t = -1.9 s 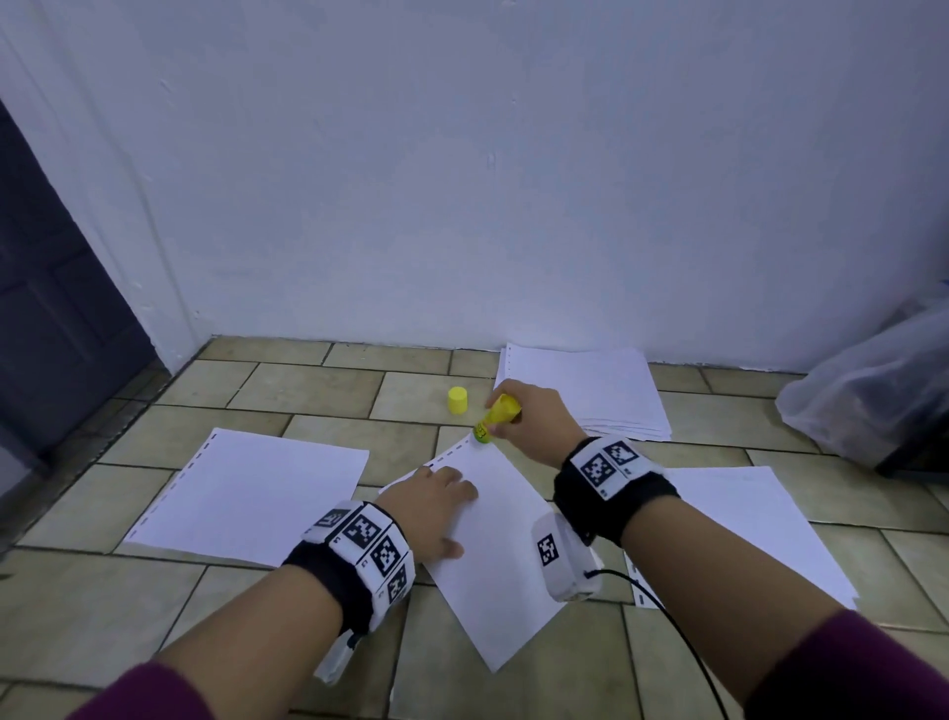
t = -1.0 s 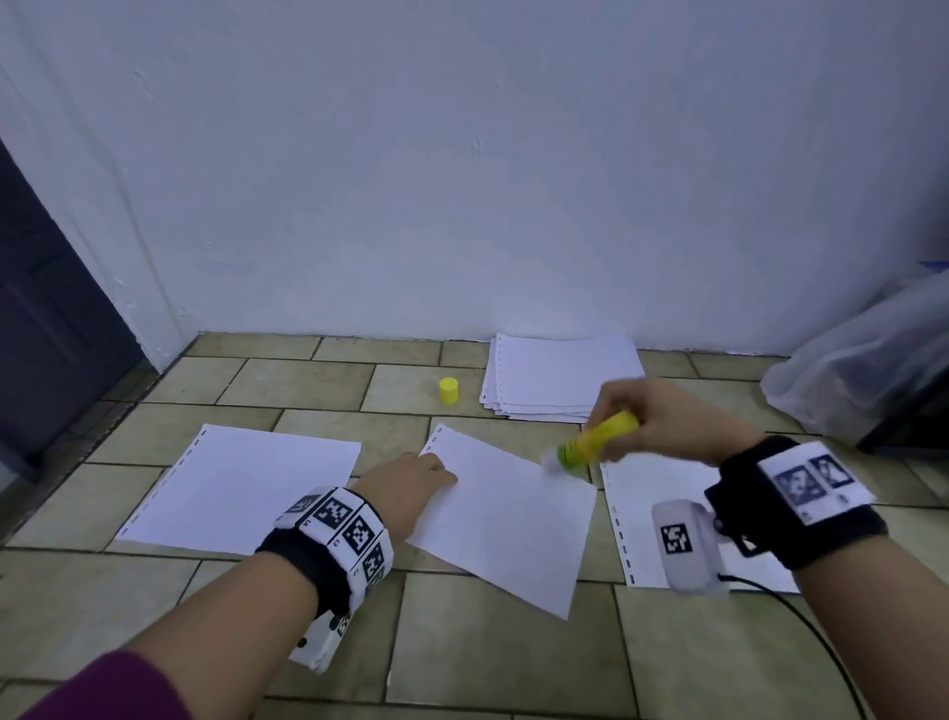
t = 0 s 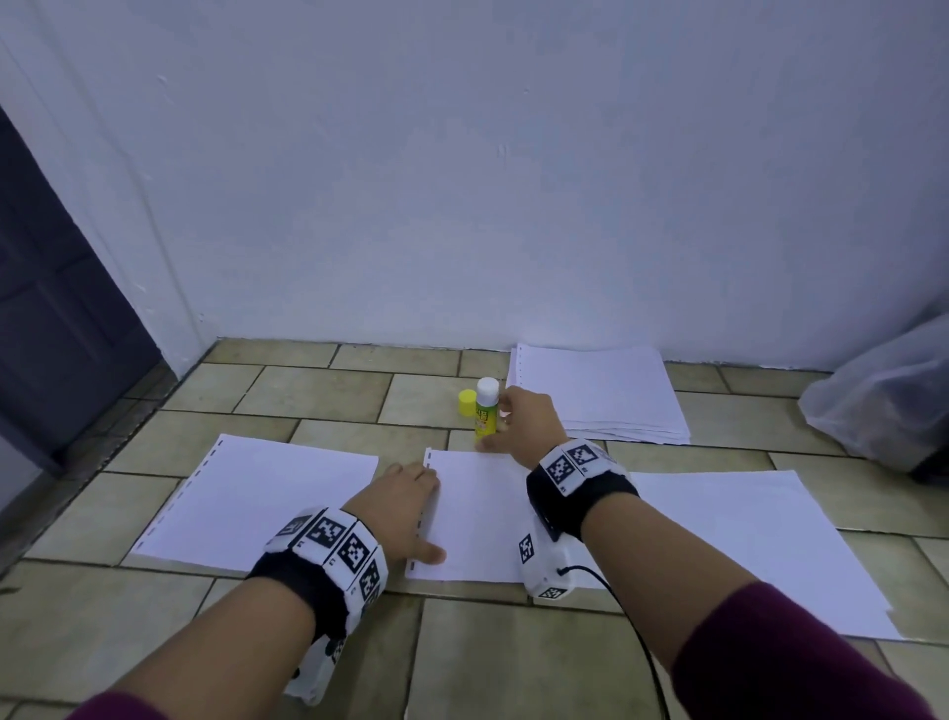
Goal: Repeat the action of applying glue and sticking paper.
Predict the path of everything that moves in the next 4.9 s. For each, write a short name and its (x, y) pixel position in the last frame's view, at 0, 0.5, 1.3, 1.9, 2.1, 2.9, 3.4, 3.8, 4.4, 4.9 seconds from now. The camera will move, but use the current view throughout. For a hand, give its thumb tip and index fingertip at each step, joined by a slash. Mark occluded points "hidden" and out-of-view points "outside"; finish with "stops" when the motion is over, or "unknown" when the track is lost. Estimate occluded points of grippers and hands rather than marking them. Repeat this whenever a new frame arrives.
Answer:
white perforated paper sheet: (756, 543) (762, 554) (655, 461) (526, 508) (524, 508) (519, 523) (520, 538) (522, 540) (522, 540) (510, 584)
left hand: (451, 549)/(441, 470) (451, 575)/(445, 493) (456, 587)/(453, 495) (463, 591)/(456, 494) (462, 591)/(455, 496) (440, 566)/(446, 494) (411, 548)/(433, 521) (453, 593)/(454, 484) (448, 624)/(450, 488) (484, 583)/(457, 513)
right hand: (476, 442)/(491, 408) (666, 590)/(683, 504) (645, 458)/(652, 468) (481, 505)/(499, 522) (477, 506)/(496, 522) (462, 529)/(478, 505) (460, 539)/(481, 511) (485, 570)/(486, 513) (490, 543)/(505, 483) (544, 550)/(558, 501)

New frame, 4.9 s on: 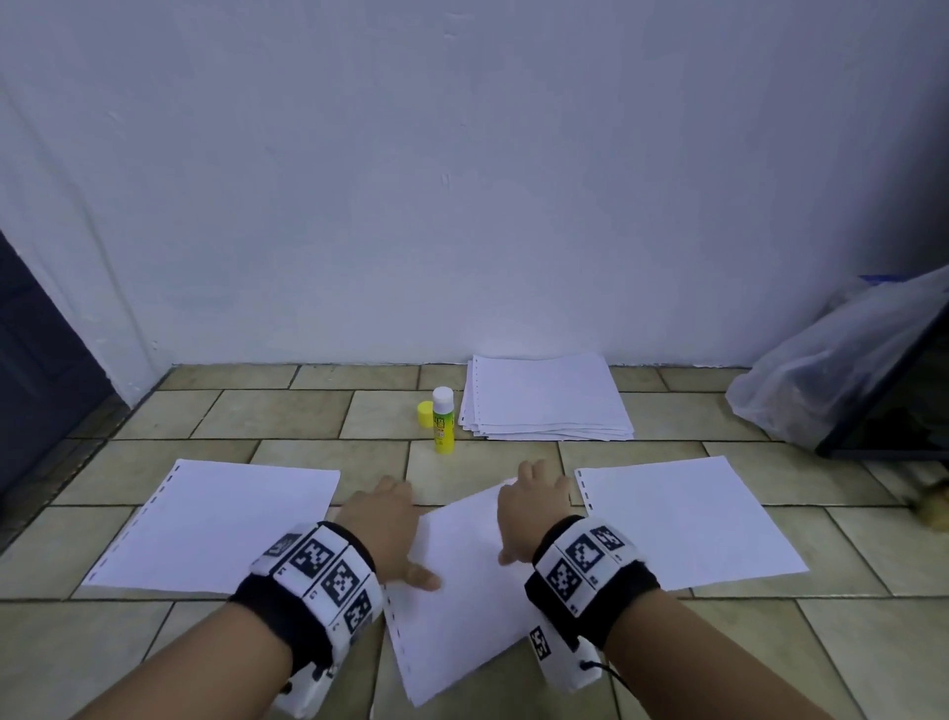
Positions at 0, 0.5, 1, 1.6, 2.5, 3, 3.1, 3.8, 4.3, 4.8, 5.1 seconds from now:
white perforated paper sheet: (472, 582) (456, 598) (465, 582) (470, 575) (480, 552) (477, 565) (466, 582) (482, 566) (487, 542) stops
left hand: (445, 581)/(418, 518) (448, 576)/(434, 514) (429, 594)/(411, 491) (415, 565)/(417, 487) (408, 576)/(392, 491) (400, 605)/(381, 507) (402, 603)/(370, 524) (458, 598)/(449, 501) (416, 578)/(429, 494) (404, 605)/(400, 483) (406, 605)/(399, 485)
right hand: (502, 546)/(515, 500) (438, 569)/(456, 509) (467, 524)/(473, 485) (438, 572)/(449, 532) (547, 545)/(533, 485) (562, 605)/(529, 484) (556, 574)/(526, 500) (458, 590)/(442, 509) (530, 567)/(522, 476) (537, 601)/(526, 469) (537, 542)/(546, 458)

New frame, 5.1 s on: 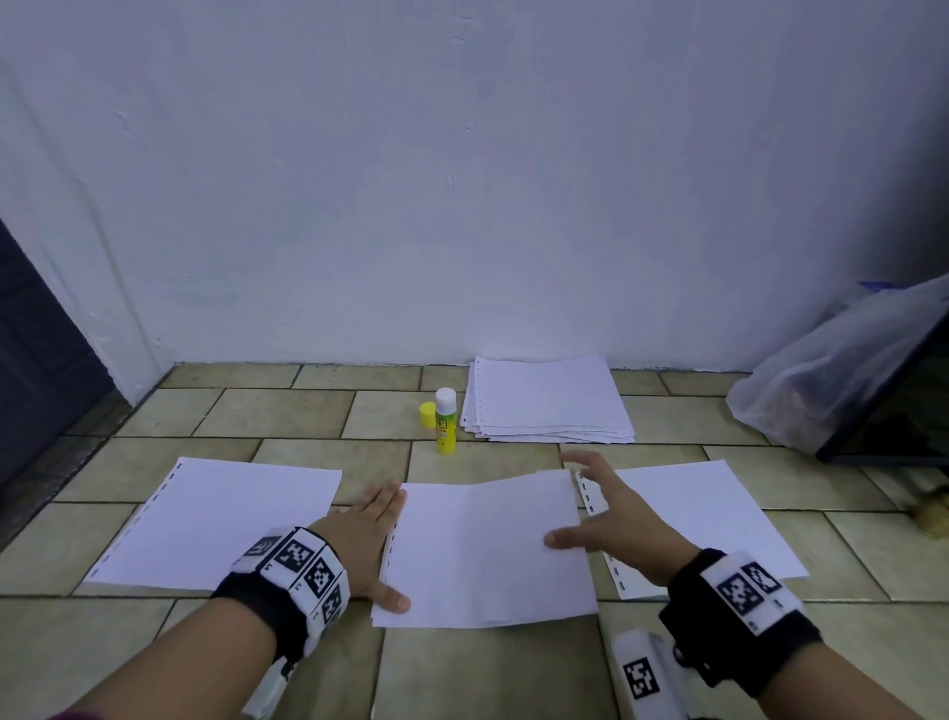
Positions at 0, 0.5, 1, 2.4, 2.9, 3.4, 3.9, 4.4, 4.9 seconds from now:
yellow glue stick: (445, 420) (445, 420) (445, 420) (445, 420) (445, 420) (445, 420) (445, 420) (445, 420) (515, 423)
white perforated paper sheet: (486, 551) (526, 491) (558, 350) (544, 394) stops
white perforated paper sheet: (218, 523) (218, 523) (218, 523) (218, 523) (217, 506) (400, 539) (446, 560) (455, 557) (456, 549)
left hand: (408, 605)/(401, 485) (408, 587)/(406, 490) (406, 585)/(406, 490) (390, 517)/(373, 457) (301, 525)/(266, 505) (484, 555)/(447, 541) (434, 567)/(458, 517) (434, 580)/(463, 516) (449, 579)/(461, 510)
right hand: (539, 544)/(549, 461) (614, 515)/(584, 477) (623, 372)/(604, 347) (585, 536)/(575, 464) (589, 540)/(593, 483) (586, 527)/(587, 483) (602, 503)/(586, 504) (443, 433)/(456, 403) (509, 438)/(509, 415)

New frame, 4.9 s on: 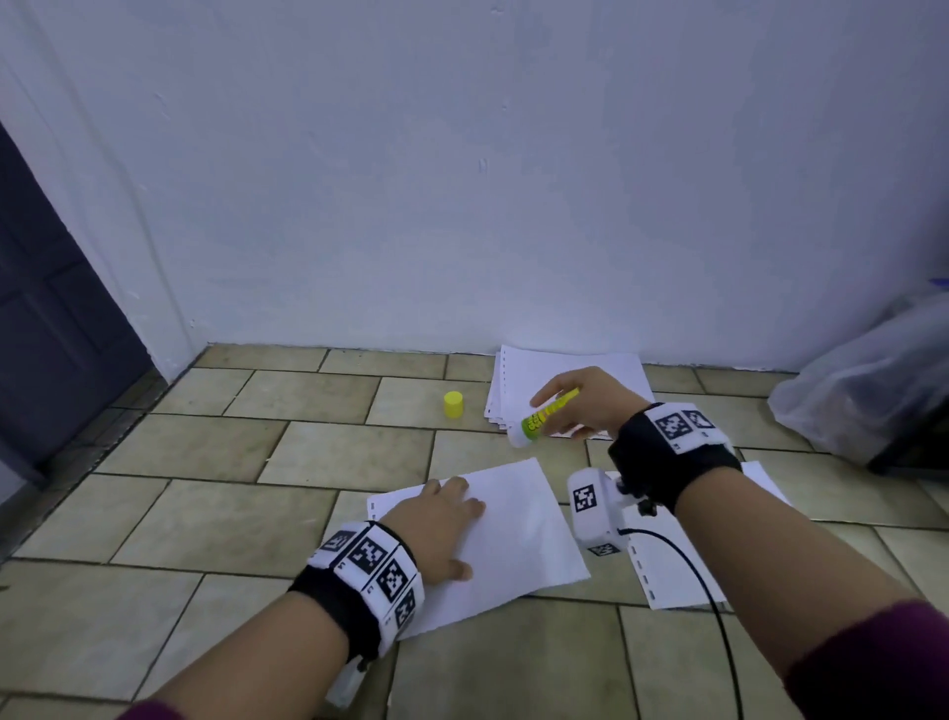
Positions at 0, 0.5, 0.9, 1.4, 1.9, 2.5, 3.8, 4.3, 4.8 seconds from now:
yellow glue stick: (543, 417) (533, 433) (556, 468) (602, 507) (557, 440) (498, 425) (580, 443) (502, 421) (537, 462)
white perforated paper sheet: (477, 542) (478, 537) (481, 539) (473, 560) (493, 551) (494, 551) (466, 538) stops
left hand: (470, 572)/(483, 502) (507, 587)/(513, 493) (508, 589)/(514, 493) (477, 555)/(498, 497) (469, 569)/(469, 494) (463, 575)/(468, 488) (459, 562)/(486, 496) (468, 559)/(478, 491) (458, 554)/(479, 491)
right hand: (535, 432)/(536, 408) (529, 448)/(529, 426) (547, 486)/(546, 458) (595, 517)/(603, 492) (549, 437)/(570, 423) (497, 432)/(499, 408) (576, 436)/(591, 430) (497, 426)/(504, 407) (535, 469)/(532, 444)

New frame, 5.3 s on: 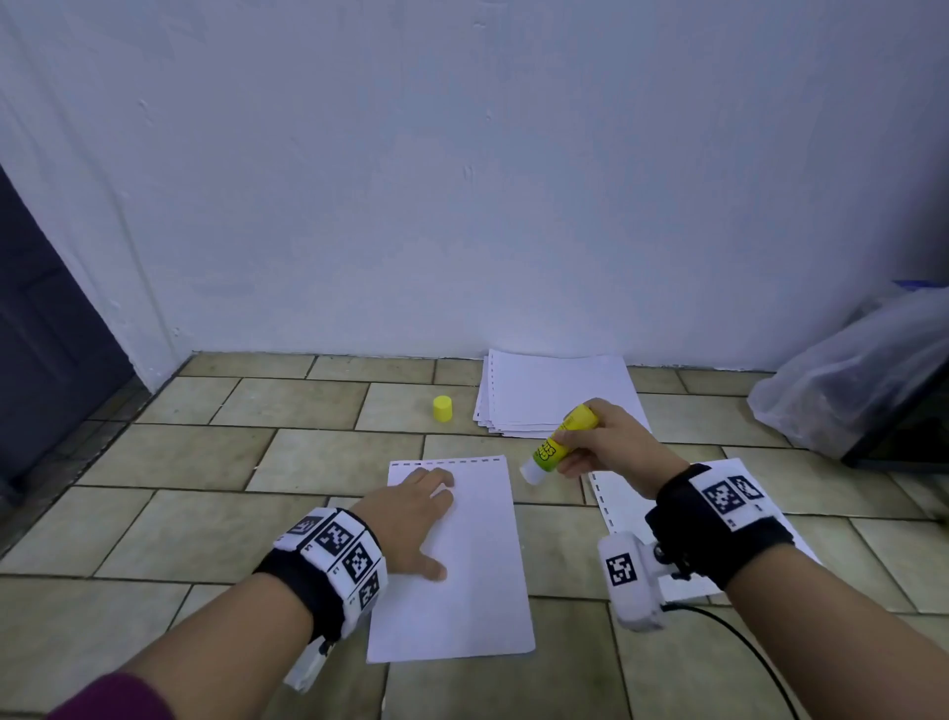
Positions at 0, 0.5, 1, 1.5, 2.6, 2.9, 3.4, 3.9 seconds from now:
yellow glue stick: (559, 442) (493, 428) (505, 469) (564, 544) (533, 435) (505, 429) (526, 510) (556, 409)
left hand: (449, 569)/(448, 509) (448, 558)/(451, 493) (448, 557)/(449, 492) (439, 550)/(450, 494) (437, 553)/(429, 496) (444, 556)/(459, 490) (441, 550)/(461, 489) (420, 553)/(425, 508)
right hand: (556, 435)/(569, 424) (486, 434)/(496, 415) (503, 477)/(495, 451) (559, 549)/(544, 518) (530, 434)/(538, 425) (499, 429)/(509, 422) (515, 518)/(520, 501) (568, 403)/(553, 407)

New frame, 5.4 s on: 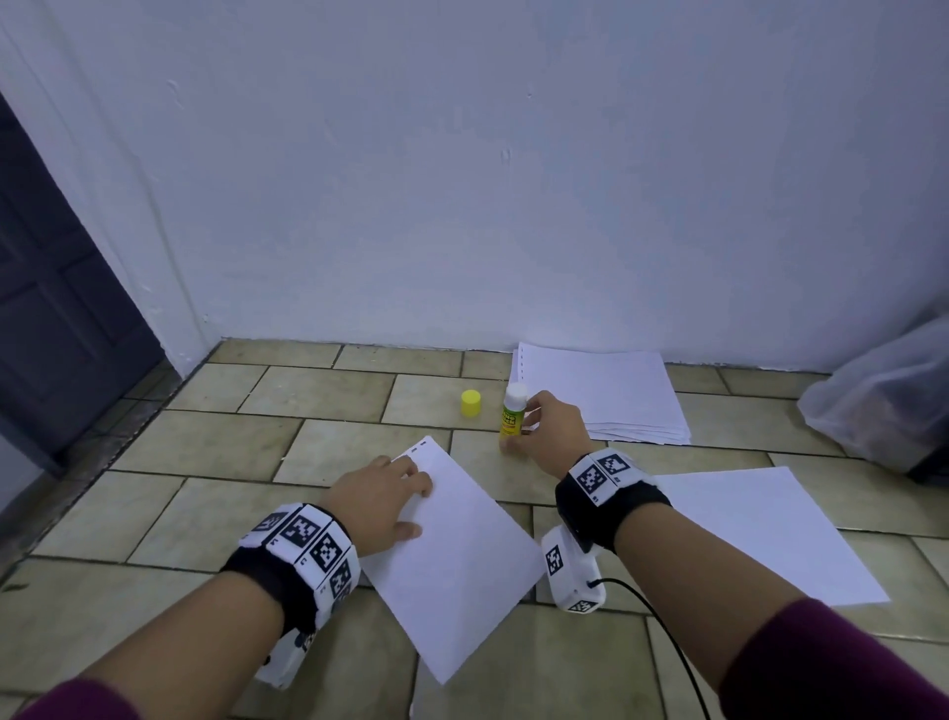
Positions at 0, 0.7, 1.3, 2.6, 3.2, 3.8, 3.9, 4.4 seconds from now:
white perforated paper sheet: (442, 549) (503, 543) (488, 610) (488, 610) hidden hidden hidden hidden
white perforated paper sheet: (761, 531) (763, 538) (555, 548) (541, 550) (536, 555) (537, 551) (537, 551) (534, 565)
left hand: (423, 516)/(435, 484) (469, 589)/(463, 495) (483, 590)/(482, 500) (445, 580)/(458, 495) (443, 582)/(454, 497) (451, 598)/(462, 482) (451, 598)/(460, 484) (478, 564)/(457, 503)
right hand: (500, 438)/(523, 411) (682, 559)/(698, 494) (483, 540)/(511, 496) (468, 580)/(492, 507) (460, 562)/(490, 507) (495, 569)/(470, 498) (529, 546)/(500, 489) (581, 549)/(593, 506)

